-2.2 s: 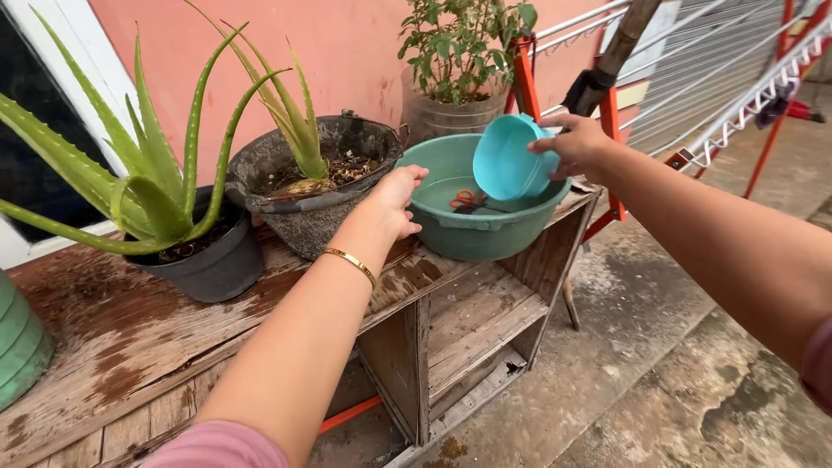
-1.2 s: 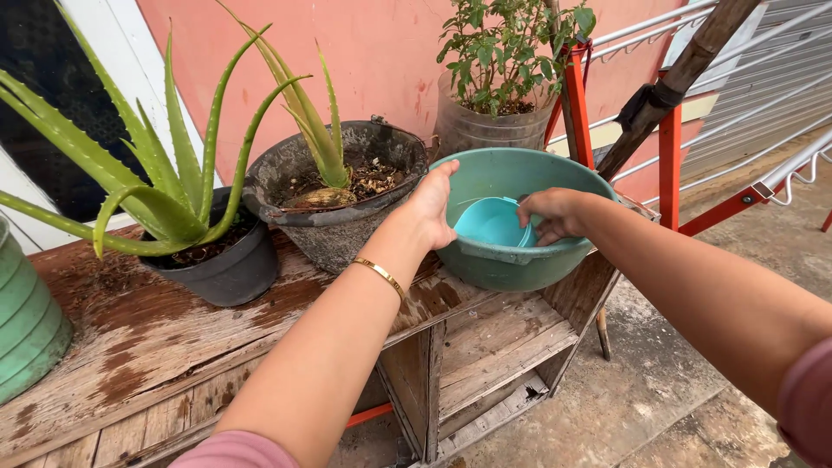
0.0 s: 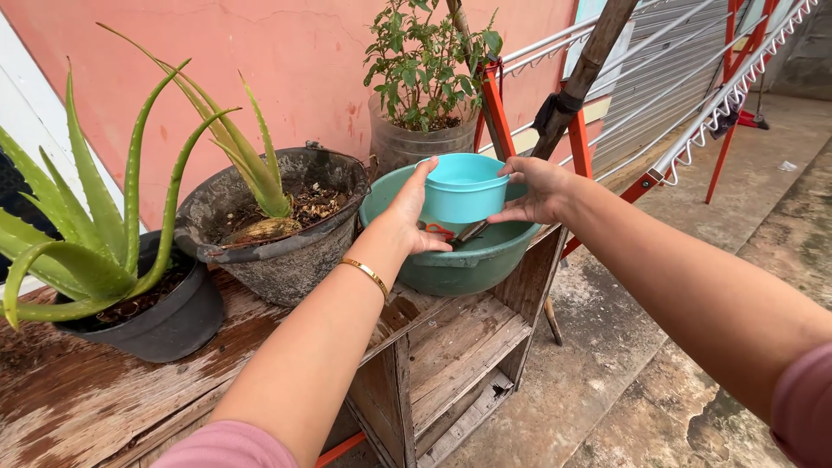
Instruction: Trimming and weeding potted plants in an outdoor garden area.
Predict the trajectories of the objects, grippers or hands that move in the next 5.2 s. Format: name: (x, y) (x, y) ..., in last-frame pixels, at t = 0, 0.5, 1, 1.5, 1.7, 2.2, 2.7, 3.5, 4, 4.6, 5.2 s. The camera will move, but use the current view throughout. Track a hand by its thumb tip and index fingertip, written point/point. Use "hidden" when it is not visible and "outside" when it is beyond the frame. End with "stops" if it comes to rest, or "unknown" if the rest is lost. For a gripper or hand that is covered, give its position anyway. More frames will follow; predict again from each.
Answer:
turquoise plastic container: (464, 189) (433, 180) (427, 189) (424, 191) (431, 188) (460, 180) (510, 193) outside outside hidden hidden
red-handled scissors: (439, 233) (439, 233) (458, 216) (470, 205) (482, 151) (535, 146) (618, 185) outside hidden hidden hidden
left hand: (435, 155)/(425, 190) (422, 180)/(422, 181) (413, 189)/(414, 193) (409, 193)/(410, 197) (416, 187)/(415, 191) (444, 174)/(445, 181) (492, 184)/(497, 186) outside outside outside unknown
right hand: (498, 173)/(496, 182) (483, 193)/(479, 199) (434, 236)/(420, 228) (445, 209)/(448, 208) (466, 174)/(468, 174) (543, 161)/(533, 160) (606, 181)/(613, 171) outside unknown

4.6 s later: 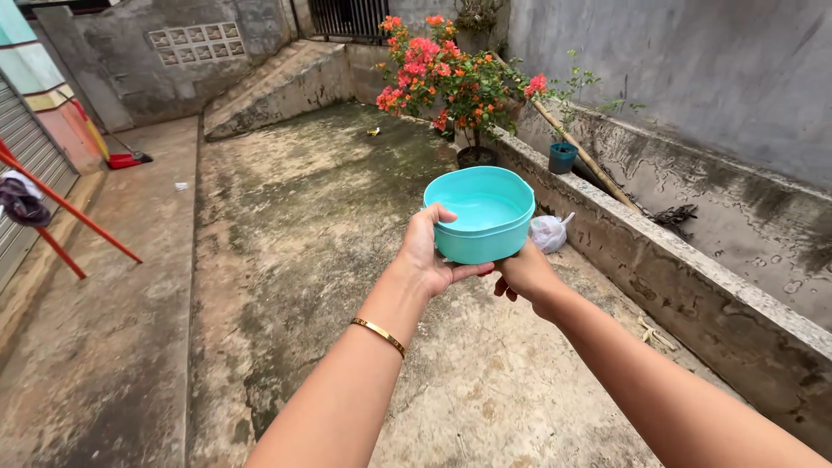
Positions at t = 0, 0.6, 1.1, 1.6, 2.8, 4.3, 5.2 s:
turquoise plastic container: (480, 213) (506, 95) (500, 72) (510, 74) (565, 22) (622, 49) (621, 48)
red-handled scissors: hidden hidden (511, 112) (569, 83) (598, 14) (656, 33) (653, 33)
left hand: (451, 213)/(460, 216) (486, 89)/(490, 105) (484, 68)/(493, 81) (499, 69)/(503, 81) (538, 29)/(547, 46) (605, 98)/(595, 94) (604, 92)/(597, 92)
right hand: (489, 253)/(486, 250) (510, 125)/(503, 129) (512, 105)/(510, 104) (558, 72)/(559, 93) (582, 9)/(588, 25) (636, 36)/(647, 44) (635, 35)/(646, 43)

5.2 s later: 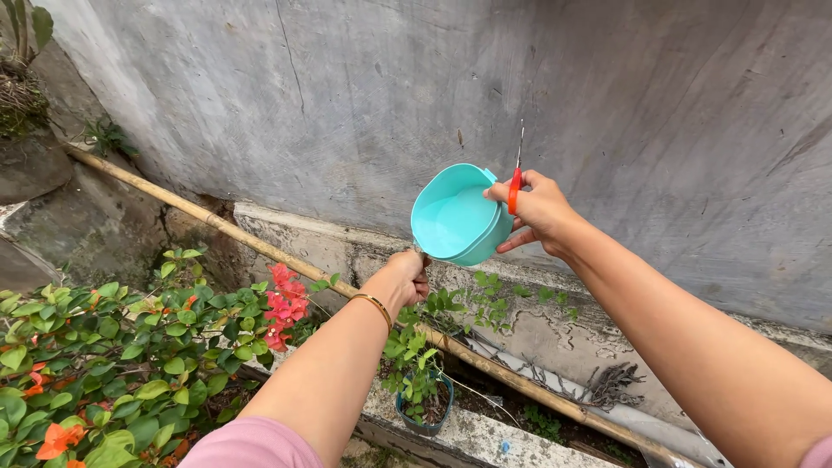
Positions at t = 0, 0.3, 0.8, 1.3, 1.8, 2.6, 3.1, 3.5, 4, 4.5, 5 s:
turquoise plastic container: (460, 214) (460, 210) (453, 216) (397, 220) (402, 227) (398, 226) (388, 223) (382, 228) (363, 250) (336, 245) (366, 254)
red-handled scissors: (516, 175) (516, 172) (511, 179) (469, 220) (472, 238) (469, 228) (461, 216) (462, 212) (502, 199) (539, 231) (527, 243)
left hand: (425, 249)/(421, 262) (425, 248)/(423, 260) (418, 247)/(415, 256) (370, 230)/(370, 231) (375, 224)/(370, 223) (383, 215)/(370, 223) (377, 216)/(358, 217) (360, 228)/(353, 234) (345, 268)/(345, 267) (325, 265)/(320, 268) (352, 276)/(344, 273)
right hand: (487, 192)/(499, 189) (486, 189)/(498, 185) (480, 196)/(494, 193) (450, 200)/(439, 224) (446, 237)/(449, 247) (445, 246)/(444, 238) (443, 245)/(448, 227) (441, 233)/(448, 222) (480, 219)/(488, 207) (521, 225)/(518, 225) (516, 234)/(517, 240)

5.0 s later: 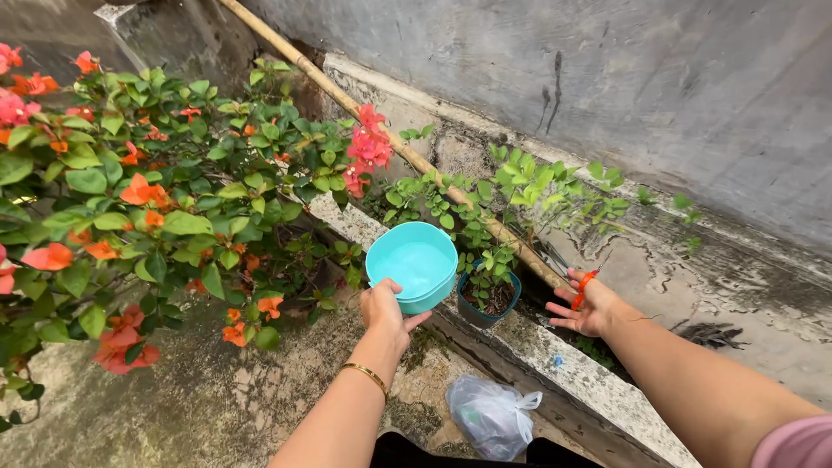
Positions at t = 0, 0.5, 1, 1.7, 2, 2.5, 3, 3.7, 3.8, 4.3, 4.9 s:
turquoise plastic container: (412, 266) (418, 241) (434, 281) (451, 319) (542, 347) outside outside hidden hidden hidden hidden
red-handled scissors: (580, 282) (538, 296) (545, 332) (602, 389) (743, 457) outside hidden hidden hidden hidden hidden
blue pot with leafy vine: (489, 294) (475, 261) (467, 283) (520, 375) outside outside outside hidden hidden hidden hidden
left hand: (396, 286)/(385, 284) (400, 252)/(395, 253) (414, 289)/(408, 290) (428, 326)/(425, 326) (511, 350)/(507, 345) outside outside unknown
right hand: (569, 270)/(567, 278) (519, 297)/(529, 313) (524, 344)/(534, 335) (576, 403)/(578, 402) (694, 467)/outside outside unknown

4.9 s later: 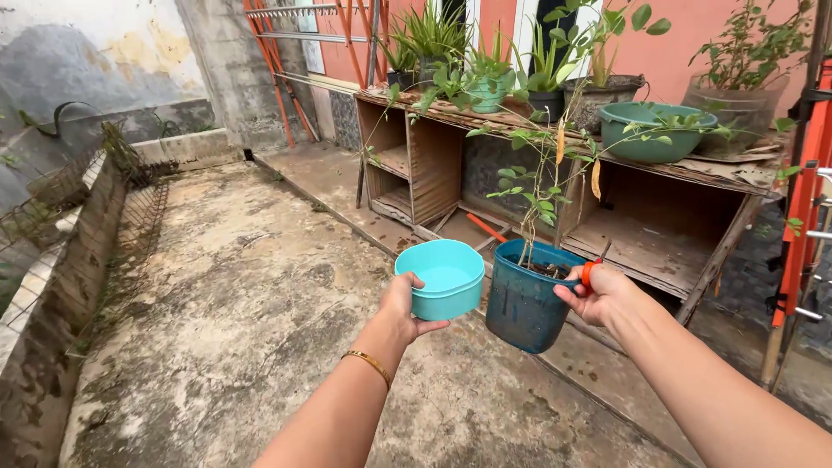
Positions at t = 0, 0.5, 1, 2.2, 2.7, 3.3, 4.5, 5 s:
turquoise plastic container: (441, 278) (442, 182) (450, 137) (476, 117) (477, 123) (483, 124) (512, 138) (539, 108)
red-handled scissors: (595, 265) (554, 182) (536, 132) (559, 122) (554, 115) (544, 114) (531, 133) (560, 95)
blue pot with leafy vine: (533, 295) (498, 188) (493, 137) (516, 119) (512, 112) (502, 104) stops
left hand: (420, 281)/(416, 280) (427, 178)/(425, 186) (439, 133)/(440, 139) (466, 112)/(469, 120) (468, 118)/(470, 127) (473, 119)/(476, 128) (501, 132)/(508, 143) (515, 110)/(512, 119)
right hand: (569, 275)/(575, 277) (536, 190)/(540, 188) (522, 139)/(527, 138) (552, 129)/(553, 128) (546, 123)/(548, 121) (533, 109)/(540, 119) (519, 128)/(525, 141) (546, 94)/(554, 104)

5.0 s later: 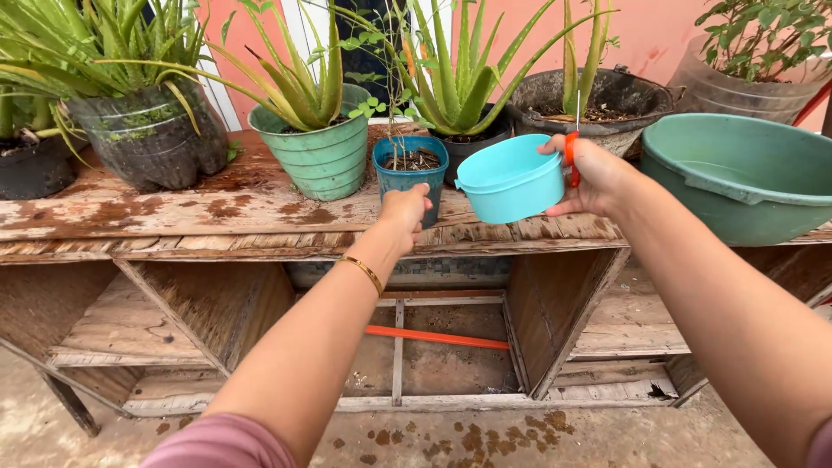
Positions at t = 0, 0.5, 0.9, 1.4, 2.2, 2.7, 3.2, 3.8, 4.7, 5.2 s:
turquoise plastic container: (512, 178) (474, 135) (512, 139) (482, 128) (493, 144) (495, 124) (480, 125) (479, 189) (379, 224) (343, 196)
red-handled scissors: (573, 143) (513, 80) (560, 89) (526, 78) (524, 81) (532, 62) (511, 64) (563, 185) (385, 288) (343, 252)
left hand: (424, 183)/(429, 205) (426, 155)/(427, 163) (420, 154)/(407, 170) (402, 166)/(394, 171) (430, 158)/(422, 177) (431, 157)/(416, 166) (443, 165)/(447, 172) (447, 189)/(434, 175) (354, 254)/(364, 256) (308, 214)/(320, 217)
right hand: (541, 146)/(540, 159) (486, 93)/(493, 109) (542, 96)/(529, 107) (498, 85)/(501, 99) (488, 103)/(543, 93) (494, 79)/(555, 81) (476, 85)/(536, 79) (538, 164)/(523, 200) (380, 286)/(389, 274) (390, 208)/(387, 207)

